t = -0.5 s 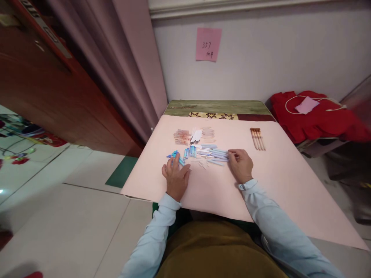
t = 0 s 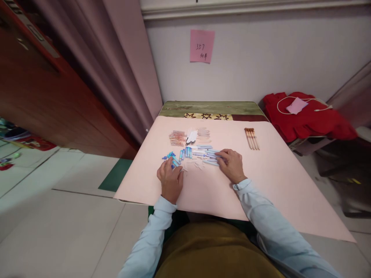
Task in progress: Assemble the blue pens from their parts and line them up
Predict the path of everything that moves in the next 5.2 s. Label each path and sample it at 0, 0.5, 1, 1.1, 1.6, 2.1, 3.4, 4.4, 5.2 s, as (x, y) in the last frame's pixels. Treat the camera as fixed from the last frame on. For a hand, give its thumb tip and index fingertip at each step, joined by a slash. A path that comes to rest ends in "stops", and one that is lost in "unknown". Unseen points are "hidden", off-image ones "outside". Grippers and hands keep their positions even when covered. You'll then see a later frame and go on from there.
left hand: (182, 172)/(182, 169) (181, 172)/(182, 167) (180, 172)/(181, 166) (180, 172)/(180, 166) (178, 171)/(178, 167) (179, 171)/(178, 167) (182, 161)/(185, 152) (190, 152)/(197, 146) (198, 151)/(204, 143)
right hand: (219, 158)/(216, 155) (225, 155)/(223, 150) (223, 155)/(220, 152) (222, 155)/(220, 152) (222, 151)/(220, 150) stops

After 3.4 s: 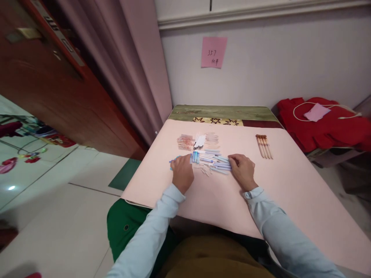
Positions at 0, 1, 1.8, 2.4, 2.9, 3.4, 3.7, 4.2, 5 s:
left hand: (189, 165)/(192, 157) (197, 157)/(206, 151) (206, 156)/(213, 148) (185, 172)/(186, 162) (188, 173)/(191, 167) (188, 172)/(175, 160) (188, 172)/(183, 163) (180, 173)/(170, 161) (174, 173)/(171, 164)
right hand: (231, 159)/(229, 158) (231, 159)/(229, 159) (230, 158)/(227, 157) (230, 158)/(229, 155) (227, 196)/(216, 191) unknown

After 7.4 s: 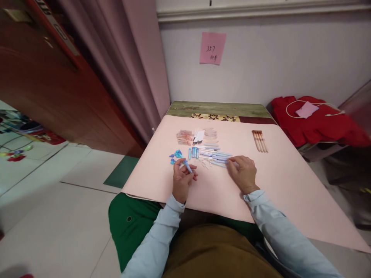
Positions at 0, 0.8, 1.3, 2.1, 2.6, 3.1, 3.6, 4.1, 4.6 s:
short blue pen top section: (188, 166) (189, 170) (192, 172) (195, 175) (194, 174) (193, 173) (193, 173) (195, 171) (200, 169)
small white pen clicker piece: hidden (204, 164) (201, 174) (200, 180) hidden hidden hidden hidden hidden
small white pen insert: hidden hidden hidden hidden hidden hidden hidden (204, 167) (206, 174)
left hand: (194, 173)/(184, 161) (190, 170)/(189, 168) (194, 172)/(193, 170) (196, 176)/(197, 176) (194, 174)/(194, 172) (192, 172)/(197, 173) (193, 171)/(197, 172) (196, 171)/(197, 170) (204, 170)/(203, 170)
right hand: (229, 161)/(229, 161) (208, 165)/(209, 167) (202, 177)/(205, 179) (199, 181)/(204, 180) (212, 171)/(214, 173) (202, 162)/(203, 164) (207, 161)/(208, 162) (206, 168)/(204, 169) (209, 174)/(208, 175)

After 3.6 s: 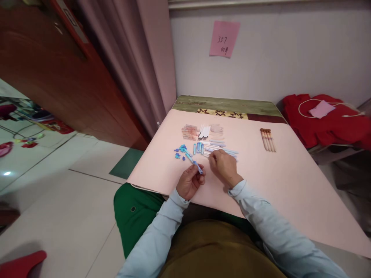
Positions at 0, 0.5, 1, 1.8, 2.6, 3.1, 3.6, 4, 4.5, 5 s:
short blue pen top section: (198, 168) (200, 166) (206, 164) (195, 164) (197, 167) (201, 169) (190, 165) (191, 165) (202, 161) (205, 161)
small white pen insert: hidden (209, 162) (211, 170) hidden hidden hidden hidden hidden hidden hidden
small white pen insert: hidden hidden hidden (207, 160) (207, 168) hidden hidden hidden hidden hidden
left hand: (198, 166)/(202, 167) (201, 166)/(202, 165) (209, 165)/(209, 166) (196, 165)/(197, 163) (201, 167)/(200, 166) (197, 164)/(201, 169) (187, 163)/(190, 164) (189, 163)/(191, 165) (200, 158)/(202, 161) (205, 159)/(207, 161)
right hand: (212, 157)/(213, 158) (211, 164)/(209, 165) (214, 170)/(213, 171) (208, 158)/(208, 159) (212, 170)/(209, 170) (220, 164)/(218, 168) (228, 163)/(227, 165) (223, 163)/(220, 164) (221, 159)/(218, 161) (221, 159)/(219, 160)

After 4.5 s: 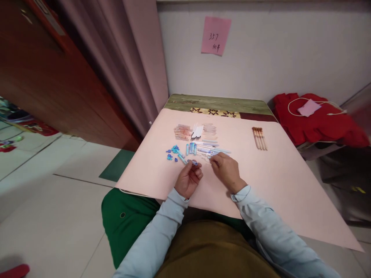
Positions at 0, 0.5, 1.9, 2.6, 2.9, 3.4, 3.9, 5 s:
left hand: (191, 160)/(194, 163) (197, 161)/(199, 163) (199, 166)/(202, 167) (196, 163)/(199, 168) (196, 163)/(199, 168) (196, 166)/(199, 167) (200, 160)/(202, 161) (200, 162)/(203, 164)
right hand: (213, 160)/(211, 162) (213, 160)/(212, 161) (207, 173)/(206, 170) (202, 173)/(205, 172) (202, 173)/(206, 176) (237, 154)/(235, 153) (230, 157)/(230, 156) (207, 148)/(208, 151)

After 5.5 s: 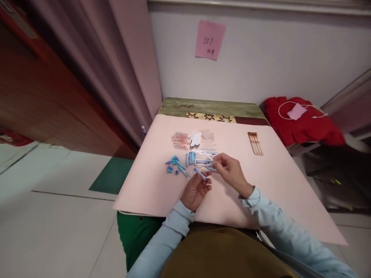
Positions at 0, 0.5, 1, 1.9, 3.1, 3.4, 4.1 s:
long light blue pen barrel: hidden hidden (221, 165) (237, 184) (226, 179) (225, 187) (221, 184)
white pen refill: (209, 157) (217, 179) (218, 182) (214, 174) (212, 170) (213, 180) hidden
left hand: (202, 174)/(204, 174) (202, 172)/(204, 171) (203, 172)/(205, 172) (197, 170)/(201, 168) (204, 172)/(206, 172) (205, 173)/(207, 172) (209, 177)/(209, 174)
right hand: (214, 161)/(214, 164) (228, 171)/(226, 171) (228, 167)/(228, 166) (244, 191)/(241, 184) (232, 187)/(229, 183) (231, 192)/(229, 189) (226, 190)/(226, 188)

